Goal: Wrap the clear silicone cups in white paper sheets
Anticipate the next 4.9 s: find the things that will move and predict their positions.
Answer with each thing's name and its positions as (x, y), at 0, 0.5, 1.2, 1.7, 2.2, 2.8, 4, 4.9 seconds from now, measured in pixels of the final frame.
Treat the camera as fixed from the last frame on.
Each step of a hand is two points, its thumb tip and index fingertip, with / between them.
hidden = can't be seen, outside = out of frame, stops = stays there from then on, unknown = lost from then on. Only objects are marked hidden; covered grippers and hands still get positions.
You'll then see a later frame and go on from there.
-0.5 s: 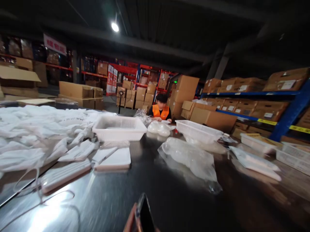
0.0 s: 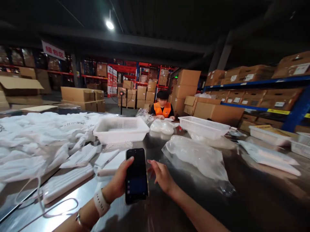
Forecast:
smartphone: (136, 175) (135, 181) (135, 182) (135, 183) (135, 182) (137, 178) (136, 181) (134, 186)
left hand: (136, 158)/(141, 161) (129, 158)/(140, 164) (130, 160)/(140, 166) (131, 162)/(141, 169) (132, 171)/(137, 165) (132, 162)/(139, 165) (132, 162)/(140, 170) (127, 160)/(143, 168)
right hand: (151, 161)/(143, 166) (142, 184)/(130, 192) (137, 199)/(131, 192) (137, 197)/(131, 194) (139, 188)/(133, 196) (135, 200)/(142, 178) (136, 195)/(136, 189) (137, 211)/(135, 187)

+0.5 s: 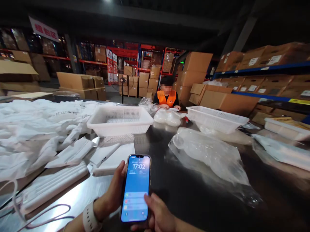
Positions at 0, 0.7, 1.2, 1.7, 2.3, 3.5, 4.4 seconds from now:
left hand: (128, 159)/(142, 165) (129, 161)/(143, 167) (131, 163)/(143, 172) (132, 175)/(139, 167) (132, 165)/(142, 168) (133, 164)/(143, 173) (127, 160)/(147, 170)
right hand: (145, 194)/(131, 197) (139, 215)/(132, 198) (139, 212)/(132, 200) (142, 200)/(134, 202) (137, 219)/(145, 179) (138, 209)/(138, 194) (139, 231)/(137, 192)

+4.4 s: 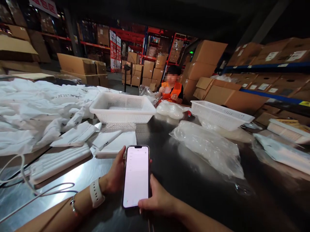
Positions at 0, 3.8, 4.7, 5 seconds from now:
white paper wrapper with Sbeauty logo: (108, 140) (111, 138) (119, 142) (121, 143)
left hand: (129, 146)/(148, 157) (105, 136)/(106, 132) (132, 154)/(128, 155) (128, 149)/(126, 149)
right hand: (138, 208)/(137, 176) outside/(144, 219) (188, 146)/(188, 144) (189, 146)/(188, 144)

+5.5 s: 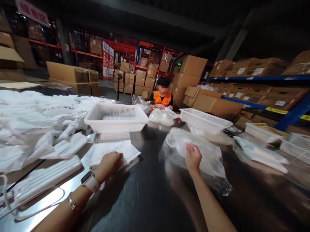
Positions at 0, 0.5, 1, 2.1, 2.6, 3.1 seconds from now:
white paper wrapper with Sbeauty logo: (116, 152) (122, 146) (142, 164) (134, 152) (123, 165) (127, 156)
clear silicone cup: hidden (168, 152) (171, 152) (158, 164) (151, 161) (146, 169)
left hand: (119, 159)/(119, 163) (114, 146)/(119, 145) (135, 171)/(141, 170) (139, 177)/(155, 164) (127, 172)/(139, 156) (138, 165)/(145, 161)
right hand: (188, 145)/(185, 144) (169, 159)/(171, 159) (171, 155)/(172, 158) (152, 171)/(149, 171) (145, 171)/(143, 171) (143, 175)/(142, 177)

